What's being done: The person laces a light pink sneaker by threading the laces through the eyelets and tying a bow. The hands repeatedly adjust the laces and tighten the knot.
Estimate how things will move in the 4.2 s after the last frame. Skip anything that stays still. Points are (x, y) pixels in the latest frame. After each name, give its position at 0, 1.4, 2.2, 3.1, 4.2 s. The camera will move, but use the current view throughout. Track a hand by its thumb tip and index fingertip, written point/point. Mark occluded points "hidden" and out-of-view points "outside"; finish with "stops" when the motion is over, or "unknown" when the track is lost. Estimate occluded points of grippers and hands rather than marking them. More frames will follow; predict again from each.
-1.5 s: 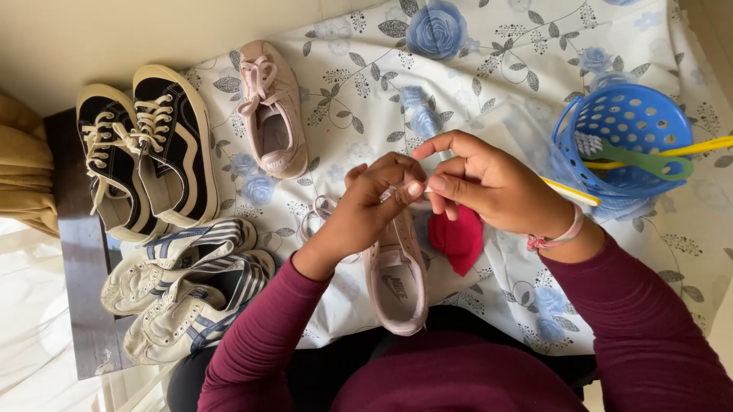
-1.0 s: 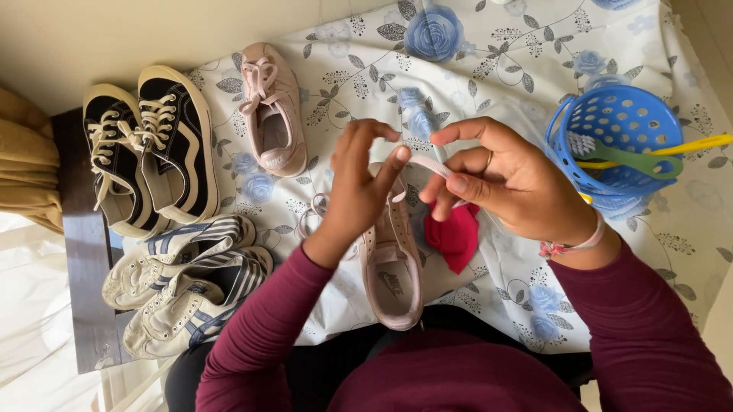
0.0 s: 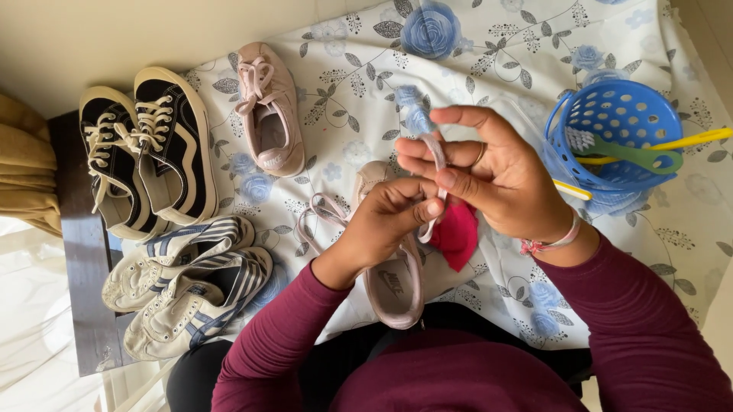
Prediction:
light pink shoelace: (440, 174) (388, 195) (409, 241) stops
left hand: (439, 206)/(449, 207) (365, 192)/(367, 202) (396, 233)/(391, 234) (391, 246)/(394, 246) (394, 249)/(391, 252)
right hand: (442, 176)/(435, 121) (408, 185)/(407, 192) (403, 195)/(396, 194) (406, 189)/(381, 162) (416, 191)/(373, 180)

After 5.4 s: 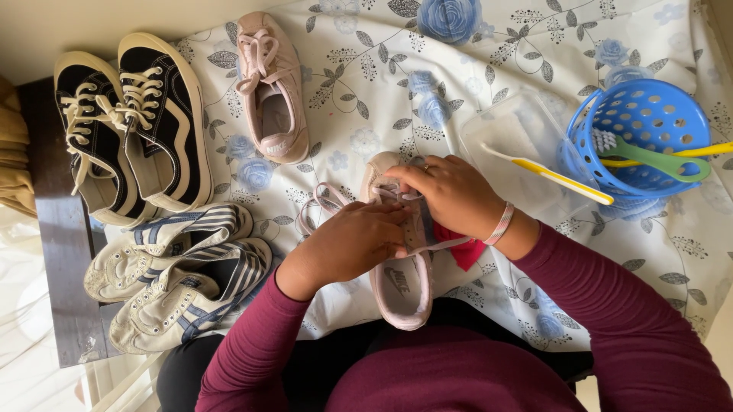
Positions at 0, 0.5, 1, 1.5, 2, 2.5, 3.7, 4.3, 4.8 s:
light pink shoelace: (424, 246) (423, 246) (423, 246) (423, 246) (417, 238) (385, 201) (370, 210) (374, 214) (373, 205)
left hand: (411, 254)/(406, 252) (410, 252)/(407, 251) (412, 253)/(402, 251) (410, 252)/(409, 251) (404, 236)/(406, 235) (392, 204)/(374, 198) (363, 220)/(357, 217) (373, 228)/(364, 217) (373, 214)/(363, 215)
right hand: (430, 187)/(387, 171) (432, 189)/(394, 178) (437, 186)/(411, 183) (434, 190)/(402, 186) (435, 186)/(424, 188) (395, 199)/(398, 199) (380, 204)/(392, 202) (378, 210)/(386, 210) (379, 212)/(387, 209)

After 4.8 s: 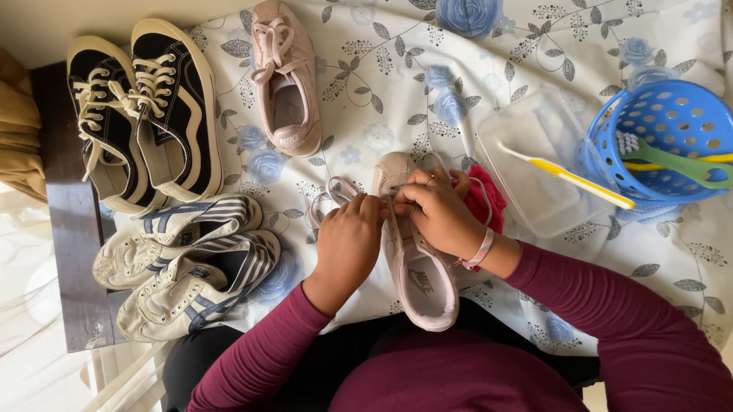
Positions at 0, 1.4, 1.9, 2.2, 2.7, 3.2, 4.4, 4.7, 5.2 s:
light pink shoelace: (387, 201) (384, 209) (374, 208) (371, 214) (354, 218) (384, 215) (385, 203) (389, 203) (394, 205)
left hand: (387, 211)/(376, 212) (389, 229)/(371, 208) (358, 201)/(357, 220) (348, 194)/(352, 210) (368, 270)/(364, 290) (375, 227)/(365, 232) (394, 235)/(375, 225) (390, 221)/(379, 227) (380, 209)/(379, 215)
right hand: (392, 209)/(401, 206) (406, 227)/(390, 187) (408, 219)/(396, 193) (413, 222)/(398, 192) (412, 221)/(400, 179) (415, 221)/(403, 176) (416, 216)/(420, 179) (435, 204)/(423, 180) (424, 205)/(424, 193)

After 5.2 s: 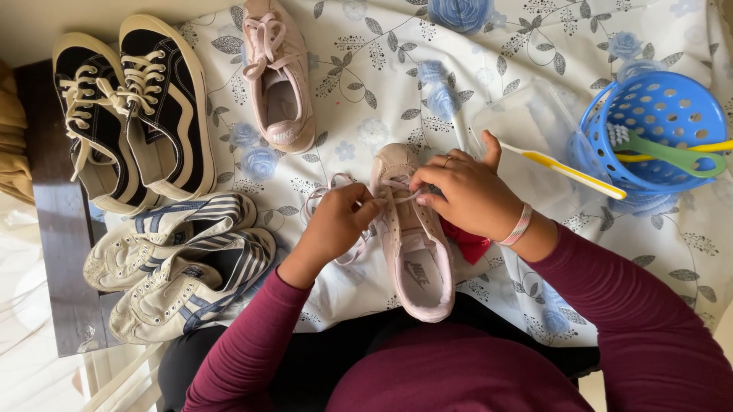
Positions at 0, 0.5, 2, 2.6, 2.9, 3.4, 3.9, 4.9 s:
light pink shoelace: (389, 200) (388, 189) (391, 187) (373, 205) (376, 205) stops
left hand: (375, 204)/(375, 211) (379, 204)/(383, 200) (379, 197)/(376, 201) (374, 206)/(376, 214) (374, 202)/(360, 212) (382, 204)/(378, 208) (382, 200)/(387, 213) (380, 207)/(366, 211)
right hand: (419, 200)/(419, 188) (408, 207)/(413, 200) (397, 199)/(405, 199) (397, 201)/(402, 201) (404, 202)/(405, 196) (400, 203)/(400, 201) (414, 222)/(411, 187) (415, 215)/(411, 181)

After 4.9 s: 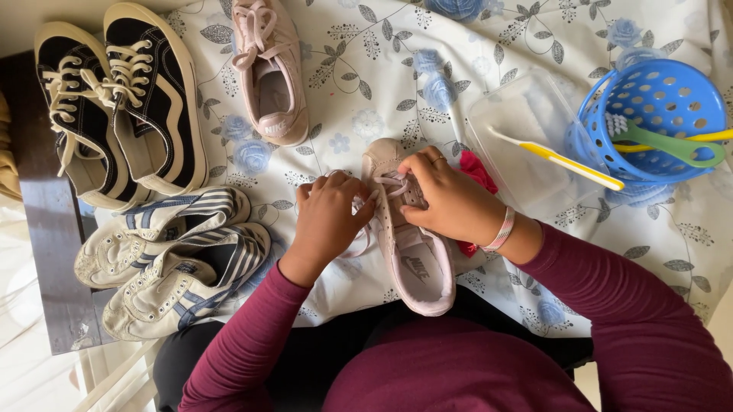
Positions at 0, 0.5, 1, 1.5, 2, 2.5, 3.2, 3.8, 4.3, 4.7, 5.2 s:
light pink shoelace: (376, 195) (366, 201) (377, 198) (420, 166) (362, 194) (374, 198) (389, 191) (402, 183) (403, 176) stops
left hand: (376, 201)/(361, 204) (358, 182)/(357, 203) (388, 226)/(404, 201) (411, 221)/(414, 223) (355, 172)/(363, 166) (358, 179)/(338, 164) (402, 200)/(397, 203) (403, 203)/(399, 199) (401, 202)/(398, 199) (400, 200)/(395, 200) (400, 193)/(399, 193)
right hand: (411, 209)/(407, 174) (407, 198)/(415, 185) (375, 222)/(374, 225) (419, 183)/(405, 186) (381, 220)/(364, 195) (401, 202)/(398, 200) (404, 189)/(401, 192) (434, 214)/(410, 183) (425, 195)/(411, 172) (425, 197)/(410, 174) (418, 187)/(410, 177)

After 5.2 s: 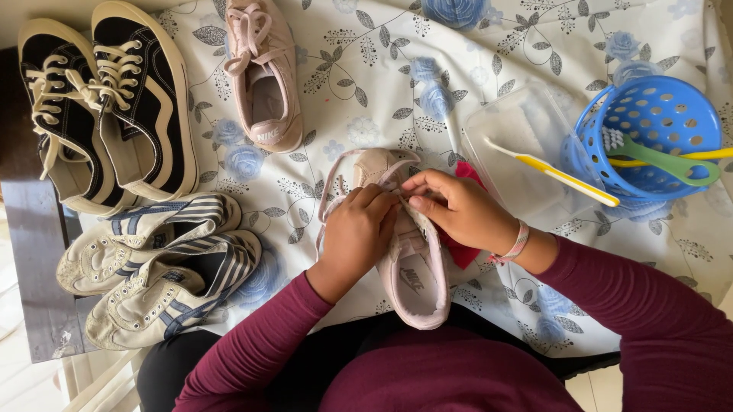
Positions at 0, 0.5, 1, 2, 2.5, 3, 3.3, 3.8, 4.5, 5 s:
light pink shoelace: (395, 185) (396, 177) (405, 184) (413, 197) (423, 188) (414, 201) (420, 200) (422, 193) (398, 202) (391, 197)
left hand: (394, 205)/(393, 204) (410, 215)/(395, 196) (426, 231)/(409, 188) (399, 251)/(407, 185) (386, 251)/(398, 183) (396, 254)/(399, 191) (393, 254)/(396, 194) (390, 254)/(391, 192) (401, 242)/(394, 181) (346, 201)/(356, 147)
right hand: (413, 199)/(405, 189) (406, 200)/(409, 200) (416, 191)/(411, 196) (420, 193)/(419, 203) (435, 158)/(431, 177) (416, 205)/(421, 196) (426, 196)/(433, 206) (446, 170)/(448, 185) (401, 212)/(407, 197) (411, 190)/(408, 183)

